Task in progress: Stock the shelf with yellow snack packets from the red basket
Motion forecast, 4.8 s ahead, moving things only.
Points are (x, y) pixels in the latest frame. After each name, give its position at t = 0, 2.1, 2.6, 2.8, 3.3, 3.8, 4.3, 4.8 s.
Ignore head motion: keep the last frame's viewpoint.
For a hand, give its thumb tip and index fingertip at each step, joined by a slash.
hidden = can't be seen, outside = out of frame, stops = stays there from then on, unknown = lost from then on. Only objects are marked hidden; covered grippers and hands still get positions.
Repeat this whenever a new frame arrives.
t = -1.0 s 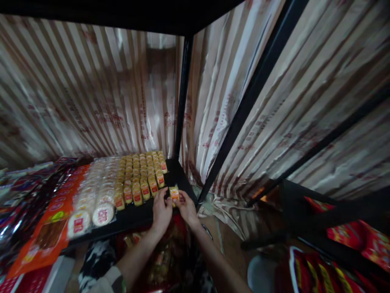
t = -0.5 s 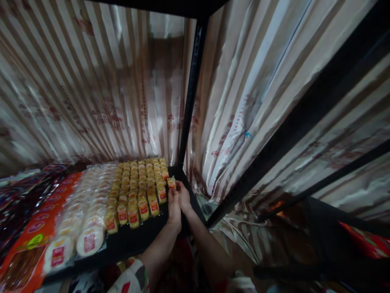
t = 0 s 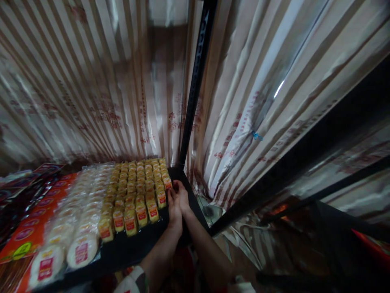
yellow snack packet: hidden hidden hidden hidden (148, 289) (166, 245) (177, 200) (169, 192)
right hand: (172, 190)/(171, 183) outside/(139, 289) (141, 279)/(137, 283) unknown

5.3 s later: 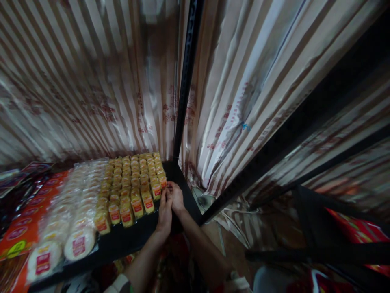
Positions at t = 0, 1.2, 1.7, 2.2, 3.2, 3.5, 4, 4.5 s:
yellow snack packet: hidden hidden hidden hidden (162, 212) (160, 196) (158, 194) (156, 194)
left hand: (170, 195)/(166, 188) outside/(143, 291) (132, 283)/(138, 269) (133, 278)/(138, 266) (160, 230)/(158, 215) (161, 214)/(159, 202) (161, 212)/(161, 201) (156, 216)/(157, 205)
right hand: (167, 190)/(165, 184) outside (152, 290)/(149, 286) (147, 276)/(141, 268) (166, 220)/(164, 213) (163, 204)/(162, 197) (163, 200)/(162, 192) (160, 201)/(161, 193)

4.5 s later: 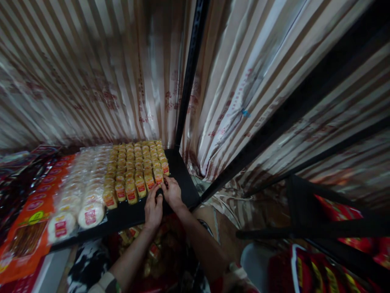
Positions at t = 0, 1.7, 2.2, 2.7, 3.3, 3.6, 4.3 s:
yellow snack packet: hidden hidden hidden hidden (169, 217) (173, 197) (168, 172)
right hand: (163, 183)/(163, 176) (160, 234)/(156, 235) unknown

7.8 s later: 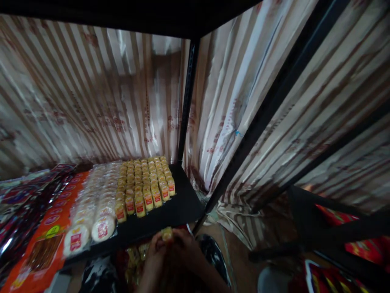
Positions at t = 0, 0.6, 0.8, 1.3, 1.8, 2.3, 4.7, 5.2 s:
yellow snack packet: (166, 235) (176, 166) (174, 160) (170, 162) stops
left hand: (167, 244)/(166, 233) (171, 170)/(173, 159) (168, 161)/(173, 153) (167, 159)/(171, 155) (167, 161)/(171, 161) (168, 161)/(173, 161) (147, 249)/(152, 245) (151, 253)/(151, 250)
right hand: (175, 245)/(168, 232) (181, 168)/(180, 160) (178, 163)/(177, 155) (174, 164)/(173, 160) (173, 165)/(172, 162) (173, 165)/(173, 161) (148, 240)/(149, 240) (158, 256)/(159, 251)

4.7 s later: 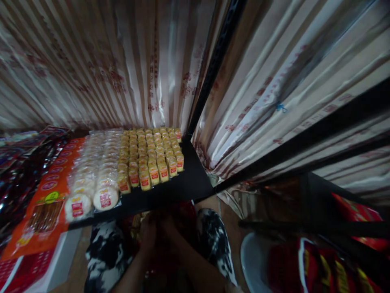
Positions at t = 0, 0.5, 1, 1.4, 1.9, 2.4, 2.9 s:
yellow snack packet: hidden (166, 230) (177, 225) (187, 208) (197, 163) (187, 141) (183, 141)
left hand: (152, 219)/(156, 214) (157, 225)/(157, 221) (174, 228)/(171, 223) (181, 207)/(186, 200) (194, 161)/(198, 151) (185, 142)/(190, 138) (182, 141)/(185, 140)
right hand: (154, 211)/(154, 210) (166, 232)/(166, 226) (183, 230)/(185, 211) (194, 212)/(188, 201) (198, 168)/(197, 161) (188, 145)/(188, 139) (182, 143)/(182, 139)

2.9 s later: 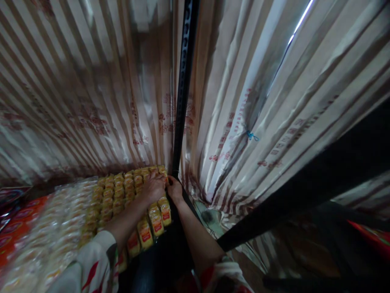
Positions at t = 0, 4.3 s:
yellow snack packet: (166, 180) (158, 199)
left hand: (163, 183)/(168, 180) outside
right hand: (165, 183)/(165, 176) outside

